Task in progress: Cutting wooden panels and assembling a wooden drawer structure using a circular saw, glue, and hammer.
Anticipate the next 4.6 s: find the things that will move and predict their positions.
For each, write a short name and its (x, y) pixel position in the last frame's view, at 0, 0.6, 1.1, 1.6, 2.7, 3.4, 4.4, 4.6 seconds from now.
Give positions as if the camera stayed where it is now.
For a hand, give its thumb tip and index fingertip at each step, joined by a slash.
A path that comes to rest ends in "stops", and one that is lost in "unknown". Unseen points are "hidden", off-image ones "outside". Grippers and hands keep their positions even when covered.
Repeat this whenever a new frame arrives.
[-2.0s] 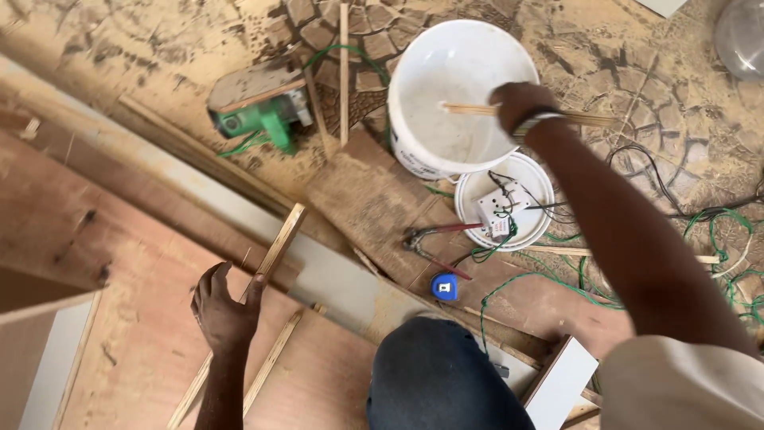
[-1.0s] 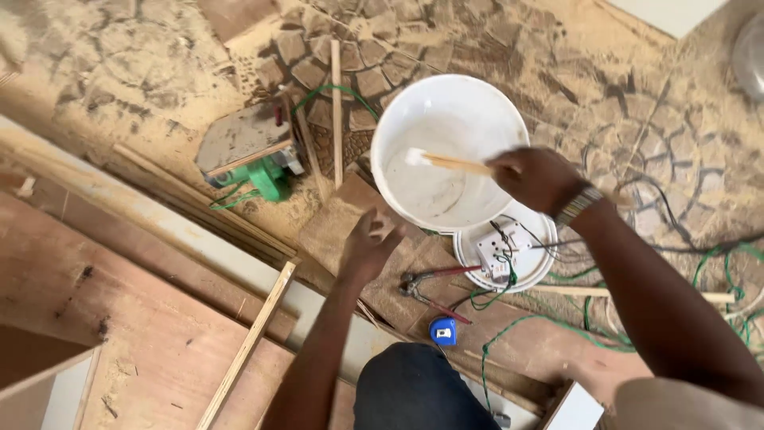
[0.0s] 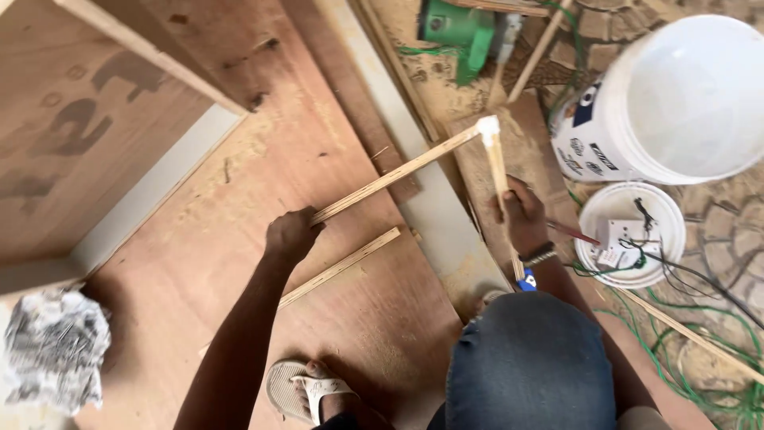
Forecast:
thin wooden glue stick: (504, 201) (473, 206) (482, 185) (445, 218) (497, 163) (450, 213) (468, 166) (453, 175)
plywood strip: (364, 191) (364, 191) (364, 187) (364, 188) (365, 184) (370, 182) (374, 180) (375, 174)
right hand: (506, 193)/(497, 181) (476, 210)/(477, 193) (480, 184)/(479, 168) (450, 208)/(448, 195) (498, 160)/(497, 145) (450, 213)/(449, 199) (467, 168)/(464, 154) (450, 169)/(445, 158)

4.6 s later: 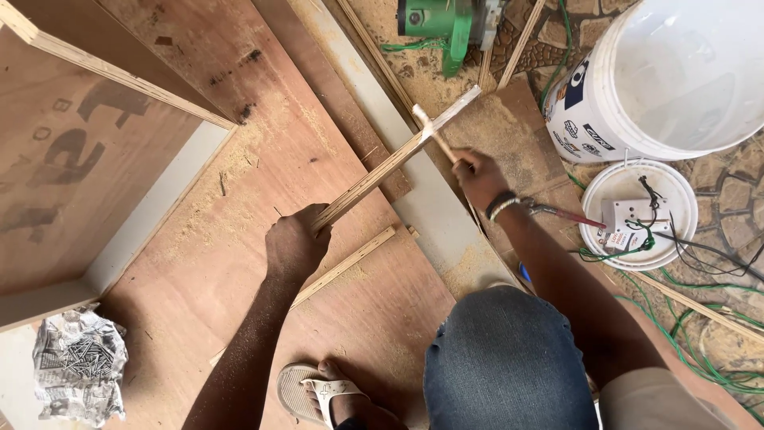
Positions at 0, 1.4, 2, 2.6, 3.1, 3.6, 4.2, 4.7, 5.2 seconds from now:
thin wooden glue stick: (461, 167) (427, 223) (394, 221) (412, 219) (394, 238) (422, 206) hidden hidden hidden
plywood strip: (382, 171) (399, 153) (399, 148) (398, 153) (398, 157) (405, 159) (354, 198) (288, 260) (265, 239)
plywood strip with pencil line: (307, 291) (307, 291) (307, 291) (307, 291) (307, 291) (307, 291) (307, 291) (307, 291) (270, 284)
left hand: (327, 228)/(325, 213) (348, 211)/(334, 191) (354, 205)/(340, 187) (353, 209)/(343, 198) (350, 212)/(339, 203) (335, 222)/(327, 208) (273, 263)/(266, 258) (225, 330)/(220, 327) (242, 349)/(240, 364)
right hand: (458, 161)/(453, 150) (426, 226)/(421, 208) (385, 225)/(380, 202) (400, 212)/(395, 200) (378, 235)/(379, 225) (431, 212)/(418, 202) unknown

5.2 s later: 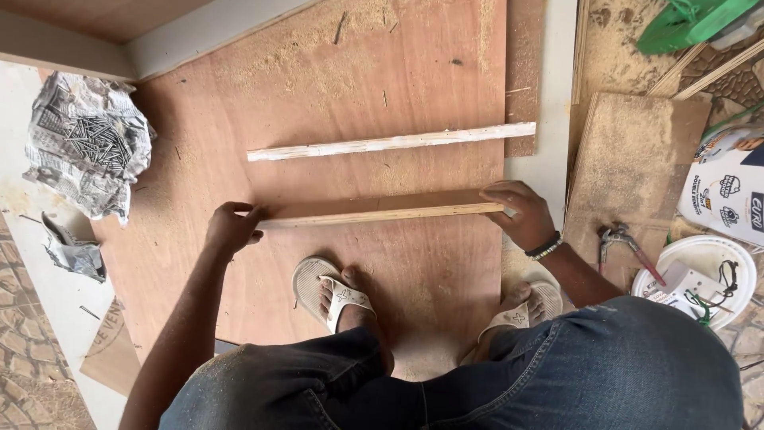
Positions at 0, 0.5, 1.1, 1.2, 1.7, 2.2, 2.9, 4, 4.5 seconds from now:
plywood strip: (392, 142) (392, 142) (392, 142) (392, 142) hidden hidden (407, 154) (454, 146) (471, 132)
plywood strip with pencil line: (380, 210) (417, 136) (437, 134) (430, 135) (459, 144) (450, 144) (373, 151) (448, 126) (465, 111)
left hand: (265, 206)/(252, 214) (270, 153)/(251, 133) (257, 157)/(235, 148) (255, 155)/(235, 142) (270, 155)/(260, 146) (271, 154)/(258, 143) (278, 162)/(258, 134) (214, 338)/(201, 344) (261, 393)/(249, 413)
right hand: (485, 213)/(484, 194) (552, 144)/(583, 97) (583, 132)/(618, 119) (582, 131)/(611, 116) (563, 124)/(568, 120) (549, 124)/(558, 120) (550, 121)/(556, 116) (602, 139)/(613, 128) (629, 119)/(634, 115)

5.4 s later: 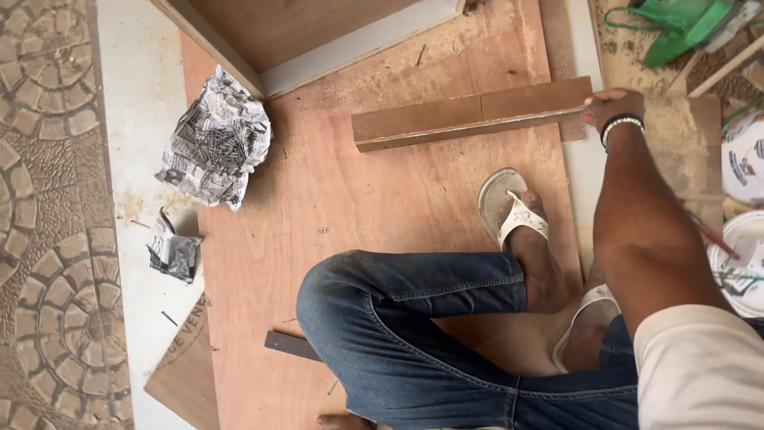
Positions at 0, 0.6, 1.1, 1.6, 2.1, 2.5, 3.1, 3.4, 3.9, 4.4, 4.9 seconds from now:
plywood strip: (475, 130) (501, 145) (498, 131) (486, 122) (495, 118) (496, 122) (494, 135) (493, 142) (491, 155) (490, 145) hidden
plywood strip with pencil line: (474, 111) (495, 122) (501, 107) (509, 92) (517, 85) (491, 92) (510, 94) (520, 96) (554, 141) (536, 133) (523, 105)
right hand: (588, 102)/(590, 101) (618, 113)/(621, 111) (614, 97)/(616, 93) (607, 90)/(609, 89) (602, 97)/(603, 95) (583, 109)/(580, 109) unknown

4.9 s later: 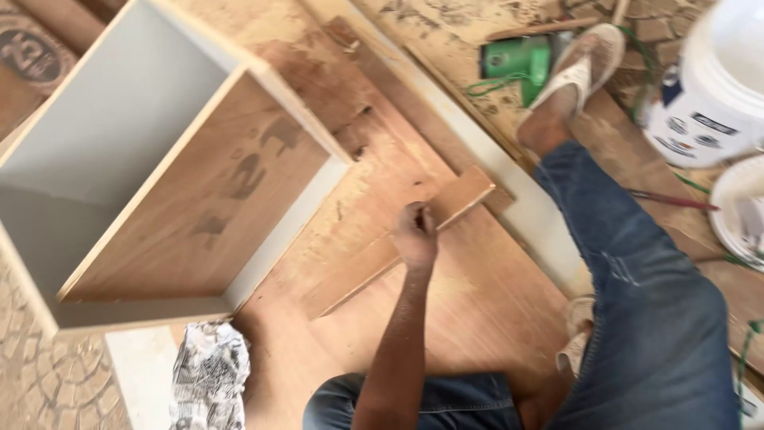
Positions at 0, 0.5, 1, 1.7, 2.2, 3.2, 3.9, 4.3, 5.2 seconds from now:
plywood strip with pencil line: (394, 246) (394, 246) (394, 246) (394, 246) (359, 262) (345, 282) (338, 274) stops
hammer with wooden handle: hidden hidden hidden (533, 212) (497, 227) (480, 243) (499, 233) (468, 238) (570, 276)
small metal nail: hidden (433, 191) (423, 191) (409, 205) (392, 219) hidden hidden hidden (415, 240)
left hand: (425, 206)/(424, 205) (433, 199)/(430, 195) (424, 200)/(421, 197) (409, 216)/(406, 215) (393, 228)/(389, 226) (419, 227)/(417, 222) (411, 228)/(412, 219) (412, 232)/(412, 223) (414, 238)/(414, 235)
right hand: (433, 134)/(439, 120) (439, 144)/(436, 127) (430, 189)/(428, 180) (486, 184)/(495, 197) (450, 204)/(464, 209) (437, 223)/(445, 224) (459, 221)/(454, 215) (436, 234)/(436, 217) (519, 279)/(511, 272)

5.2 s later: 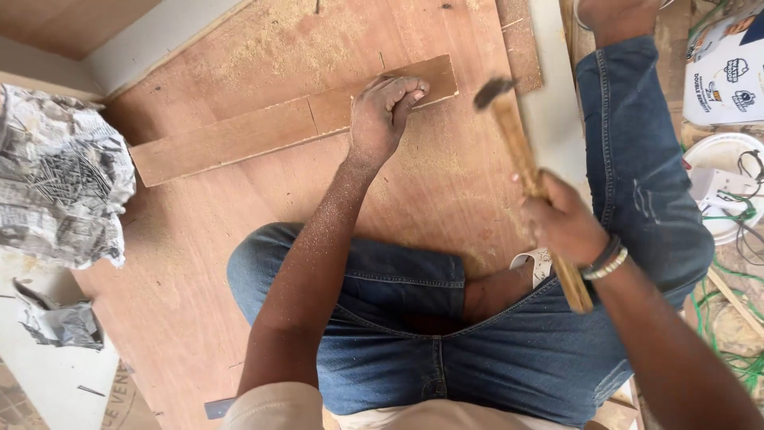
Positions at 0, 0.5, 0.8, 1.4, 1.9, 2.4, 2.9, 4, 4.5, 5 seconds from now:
plywood strip with pencil line: (301, 118) (299, 121) (300, 122) (301, 123) (297, 125) (302, 115) (309, 124) (332, 127) (329, 125) (325, 124)
hammer with wooden handle: (534, 185) (495, 171) (490, 174) (485, 182) (489, 180) (511, 149) (521, 160) (492, 141) (488, 137) (486, 152)
small metal nail: (421, 92) (425, 94) (424, 94) (423, 101) (421, 100) (425, 90) (422, 107) (415, 117) stops
left hand: (423, 90)/(423, 84) (424, 94)/(423, 86) (424, 94)/(423, 86) (421, 95)/(420, 89) (421, 96)/(421, 93) (419, 93)/(421, 90) (422, 104)/(422, 95) (409, 139)/(407, 88) (406, 134)/(403, 86) (404, 138)/(402, 97)
right hand: (520, 198)/(513, 184) (486, 192)/(487, 168) (480, 193)/(478, 173) (476, 200)/(477, 178) (484, 194)/(487, 185) (500, 179)/(499, 163) (506, 178)/(511, 163) (456, 121)/(462, 106) (468, 122)/(463, 109) (471, 141)/(463, 120)

